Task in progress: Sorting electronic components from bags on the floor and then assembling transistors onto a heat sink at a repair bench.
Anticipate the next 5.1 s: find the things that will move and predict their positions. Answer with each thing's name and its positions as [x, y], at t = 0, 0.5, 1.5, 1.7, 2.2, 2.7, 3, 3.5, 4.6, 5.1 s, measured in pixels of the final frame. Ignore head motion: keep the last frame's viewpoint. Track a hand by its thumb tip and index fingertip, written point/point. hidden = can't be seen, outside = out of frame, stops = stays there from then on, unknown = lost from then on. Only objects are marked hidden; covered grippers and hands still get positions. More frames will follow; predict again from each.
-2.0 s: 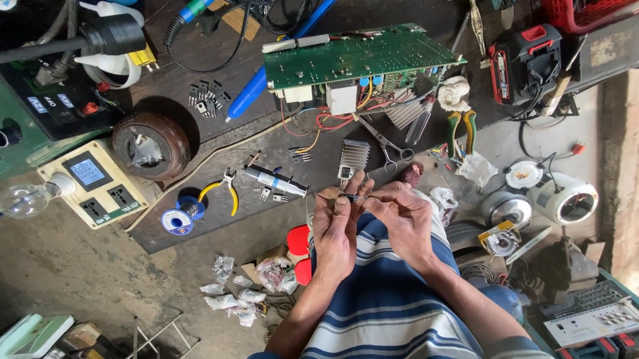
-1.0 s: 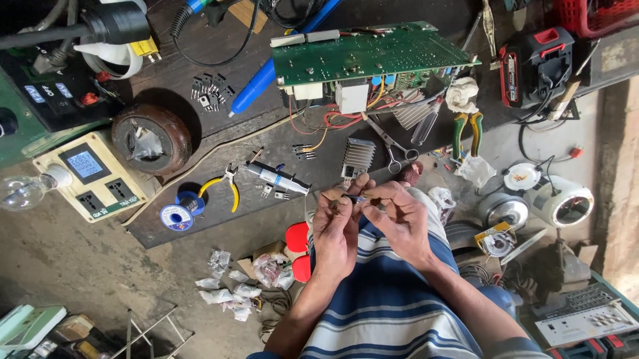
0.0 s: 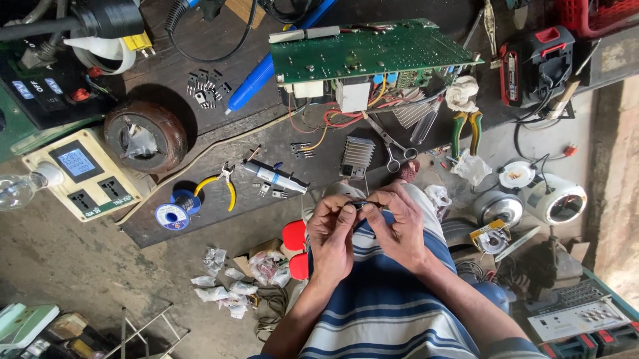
right hand: [368, 201]/[366, 203] [366, 212]/[382, 190] [367, 211]/[387, 200] [368, 215]/[390, 197] [368, 215]/[391, 198] [365, 220]/[386, 200] [364, 216]/[386, 194] [365, 210]/[379, 191] [369, 209]/[378, 193] [372, 213]/[379, 195]

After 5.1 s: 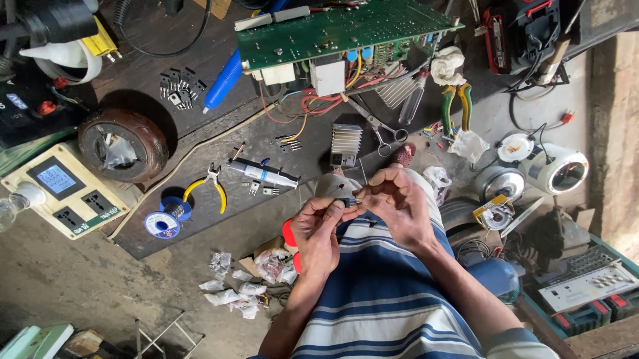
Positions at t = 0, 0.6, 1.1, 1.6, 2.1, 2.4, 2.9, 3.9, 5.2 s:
small black three-legged transistor: [347, 202] [350, 201] [350, 203] [356, 211] [345, 200] [325, 169] [329, 163] stops
left hand: [342, 200]/[341, 200] [346, 199]/[345, 199] [345, 201]/[343, 200] [351, 210]/[350, 211] [338, 197]/[337, 192] [323, 167]/[322, 161] [326, 158]/[329, 154] stops
right hand: [363, 201]/[368, 182] [370, 198]/[371, 182] [362, 202]/[365, 181] [366, 210]/[370, 191] [358, 204]/[360, 196] [363, 187]/[363, 184] [370, 184]/[369, 182] stops

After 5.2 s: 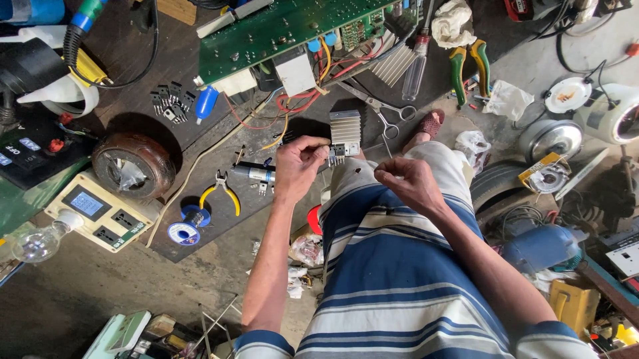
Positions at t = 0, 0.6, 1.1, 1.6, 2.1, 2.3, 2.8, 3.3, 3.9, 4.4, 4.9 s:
small black three-legged transistor: [332, 156] [331, 166] [360, 186] [365, 193] [360, 196] [361, 198] [362, 200] [363, 201] [352, 199] stops
left hand: [327, 148]/[328, 142] [324, 166]/[327, 157] [350, 190]/[349, 184] [360, 196]/[357, 188] [354, 202]/[351, 194] [354, 204]/[350, 197] [364, 206]/[359, 203] [364, 207]/[360, 201] [345, 204]/[343, 199] [352, 204]/[350, 198] [353, 203]/[350, 197]
right hand: [377, 173]/[377, 173] [371, 183]/[369, 183] [369, 192]/[366, 183] [372, 194]/[370, 192] [372, 199]/[368, 191] [375, 198]/[378, 179] [372, 199]/[380, 181] [371, 201]/[381, 184] [376, 191]/[380, 175] [364, 199]/[368, 181] [366, 196]/[369, 180]

